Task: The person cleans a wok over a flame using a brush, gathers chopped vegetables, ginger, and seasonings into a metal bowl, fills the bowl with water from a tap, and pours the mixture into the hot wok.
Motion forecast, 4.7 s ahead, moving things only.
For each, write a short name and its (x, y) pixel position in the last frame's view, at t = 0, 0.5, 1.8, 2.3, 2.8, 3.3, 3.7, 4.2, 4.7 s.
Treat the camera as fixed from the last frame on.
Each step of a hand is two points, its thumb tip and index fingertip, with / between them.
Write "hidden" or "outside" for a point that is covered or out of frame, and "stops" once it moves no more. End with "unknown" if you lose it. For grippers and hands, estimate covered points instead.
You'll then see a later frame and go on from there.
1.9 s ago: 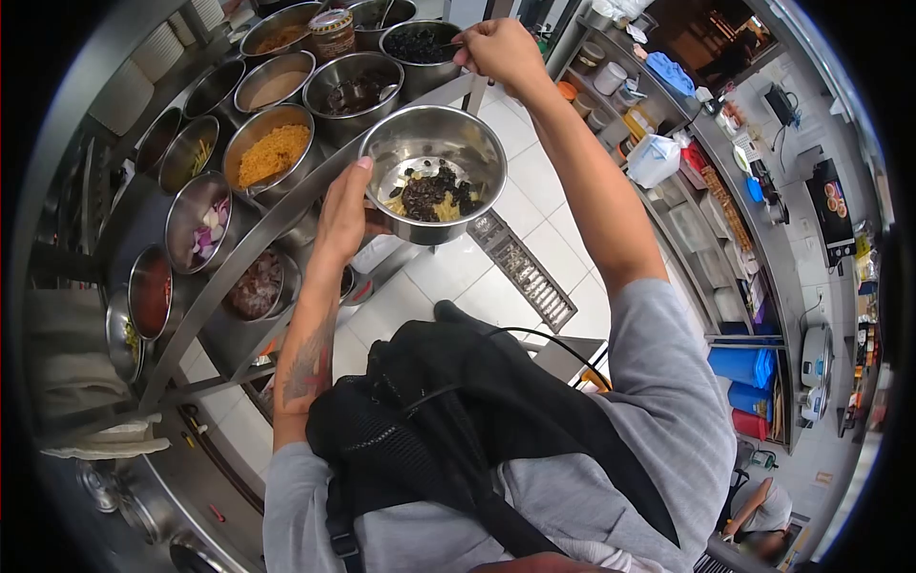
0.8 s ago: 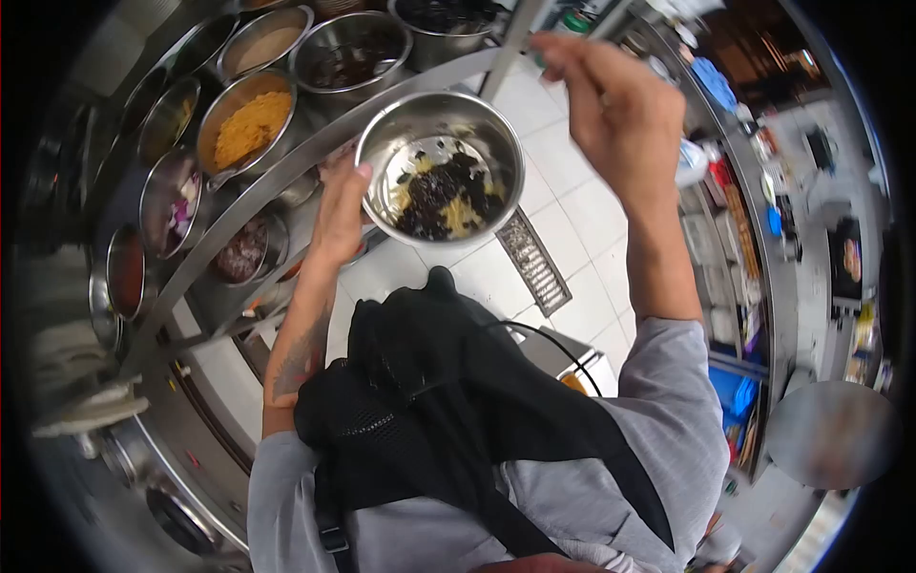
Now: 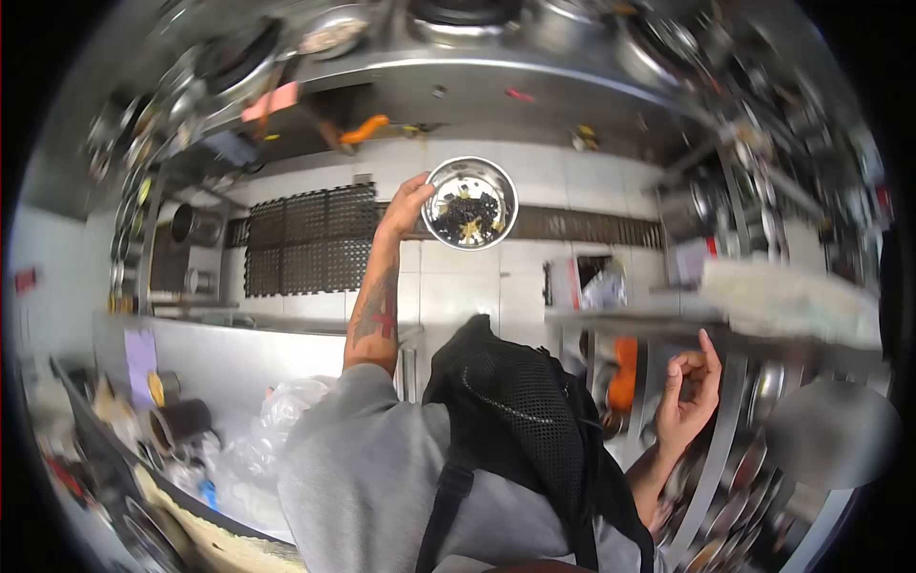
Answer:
small metal mixing bowl: (468, 203) (313, 175) (151, 273) (127, 262) (119, 226) (119, 207) (116, 228) (125, 199) (155, 154)
long metal ladle with wooden grip: hidden (270, 74) (270, 74) (270, 74) (270, 74) (270, 74) (270, 74) (270, 74) (301, 80)
left hand: (434, 186)/(441, 176) (283, 190)/(284, 190) (141, 286)/(147, 290) (115, 274)/(124, 272) (109, 238)/(113, 239) (111, 217)/(115, 219) (107, 239)/(112, 239) (115, 212)/(117, 214) (140, 164)/(148, 162)
right hand: (674, 360)/(703, 331) (562, 72)/(561, 57) (134, 197)/(131, 187) (135, 200)/(136, 199) (127, 191)/(130, 189) (106, 202)/(107, 203) (141, 192)/(142, 192) (114, 172)/(116, 171) (251, 119)/(263, 118)

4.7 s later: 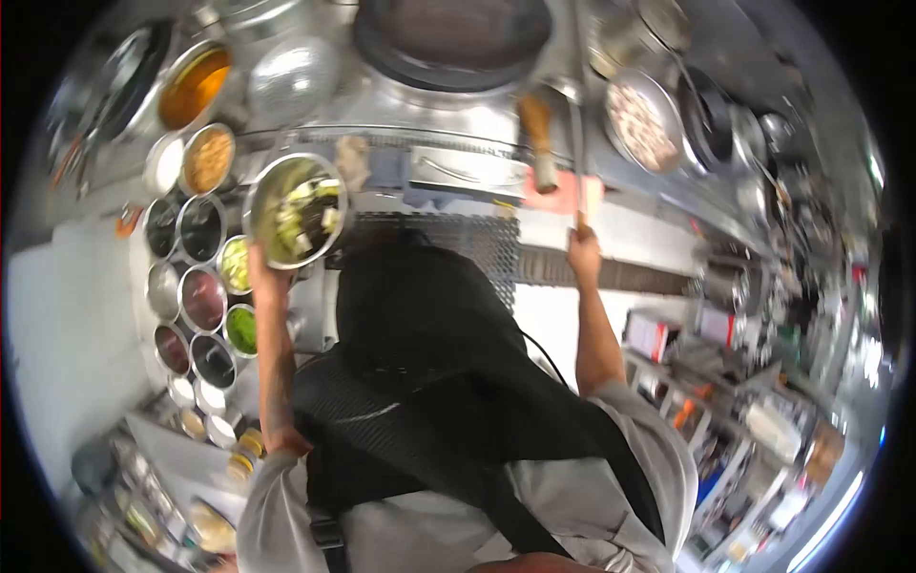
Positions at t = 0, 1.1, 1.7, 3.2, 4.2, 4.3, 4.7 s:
small metal mixing bowl: (296, 211) (155, 279) (167, 210) outside outside stops
long metal ladle with wooden grip: (578, 150) (267, 151) (253, 141) (606, 142) (568, 151) stops
left hand: (260, 239)/(267, 223) (147, 316)/(146, 305) (150, 238)/(151, 245) outside outside stops
right hand: (565, 230)/(575, 231) (287, 180)/(274, 153) (298, 191)/(282, 156) (584, 205)/(605, 195) (478, 70)/(474, 81) (472, 56)/(457, 69) (482, 113)/(476, 122)

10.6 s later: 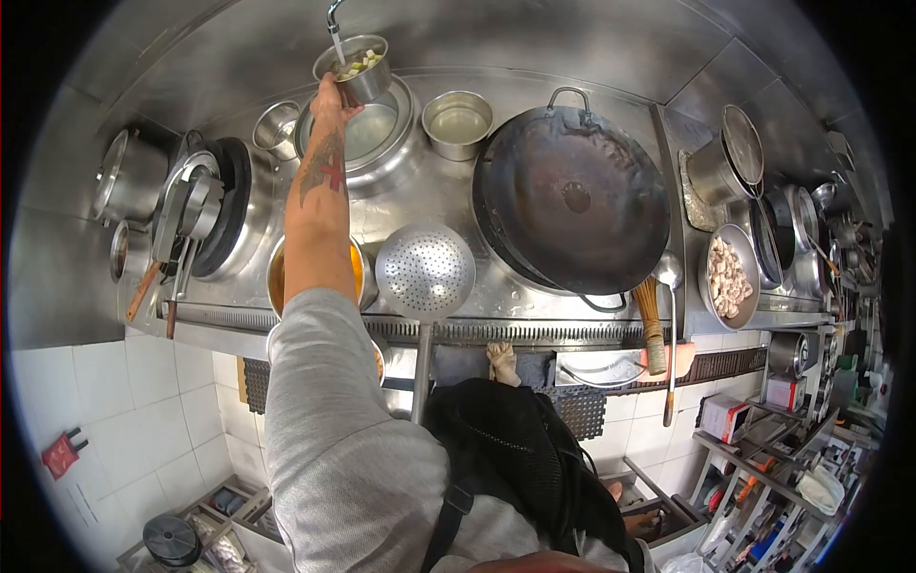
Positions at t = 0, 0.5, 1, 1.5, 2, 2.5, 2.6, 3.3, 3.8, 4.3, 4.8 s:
small metal mixing bowl: (353, 69) (351, 69) (350, 66) (350, 65) (346, 64) (342, 67) (341, 67) (351, 77) (344, 74) (404, 71) (559, 186)
left hand: (335, 68)/(338, 82) (332, 70)/(336, 84) (333, 66)/(339, 80) (333, 65)/(329, 87) (331, 66)/(321, 88) (326, 68)/(313, 91) (325, 69)/(313, 93) (334, 79)/(329, 94) (326, 77)/(318, 92) (381, 70)/(365, 80) (555, 179)/(537, 175)
right hand: (597, 476)/(600, 480) (593, 485)/(587, 490) (591, 481)/(586, 486) (592, 479)/(587, 484) (592, 479)/(588, 483) (592, 480)/(588, 483) (592, 480)/(588, 483) (589, 482)/(586, 485) (592, 478)/(588, 481) (599, 450)/(598, 457) (617, 364)/(623, 355)

